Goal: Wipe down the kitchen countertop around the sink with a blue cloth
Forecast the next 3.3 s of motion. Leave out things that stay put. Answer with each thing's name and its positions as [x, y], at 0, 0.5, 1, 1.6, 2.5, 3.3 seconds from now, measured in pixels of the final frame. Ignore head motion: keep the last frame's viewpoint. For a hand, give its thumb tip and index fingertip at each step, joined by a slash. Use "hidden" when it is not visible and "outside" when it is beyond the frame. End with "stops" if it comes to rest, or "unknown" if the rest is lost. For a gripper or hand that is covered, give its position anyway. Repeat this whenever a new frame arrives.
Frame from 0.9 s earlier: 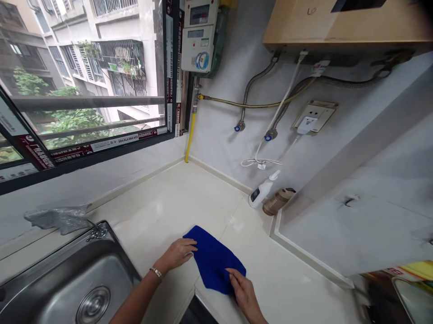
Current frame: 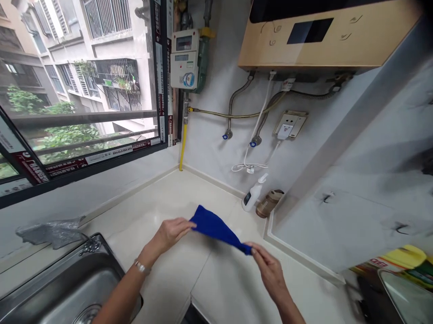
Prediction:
blue cloth: [216, 229] [211, 284] [212, 259] [212, 269] [211, 271] [222, 260]
left hand: [190, 232]/[197, 229] [179, 281]/[186, 282] [197, 220]/[199, 221] [181, 275]/[191, 271] [218, 256]/[221, 248] [224, 246]/[229, 243]
right hand: [252, 252]/[245, 246] [259, 307]/[249, 299] [244, 237]/[239, 235] [239, 290]/[232, 290] [231, 296]/[228, 281] [232, 269]/[224, 264]

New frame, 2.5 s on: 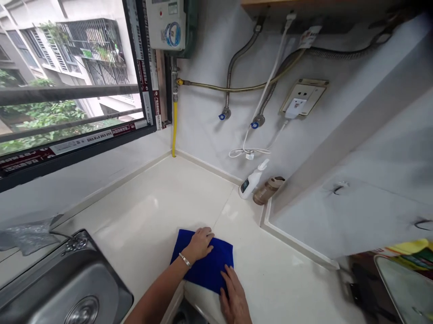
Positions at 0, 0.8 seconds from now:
blue cloth: [205, 261] [216, 257]
right hand: [224, 287]/[222, 272] [225, 268]/[217, 261]

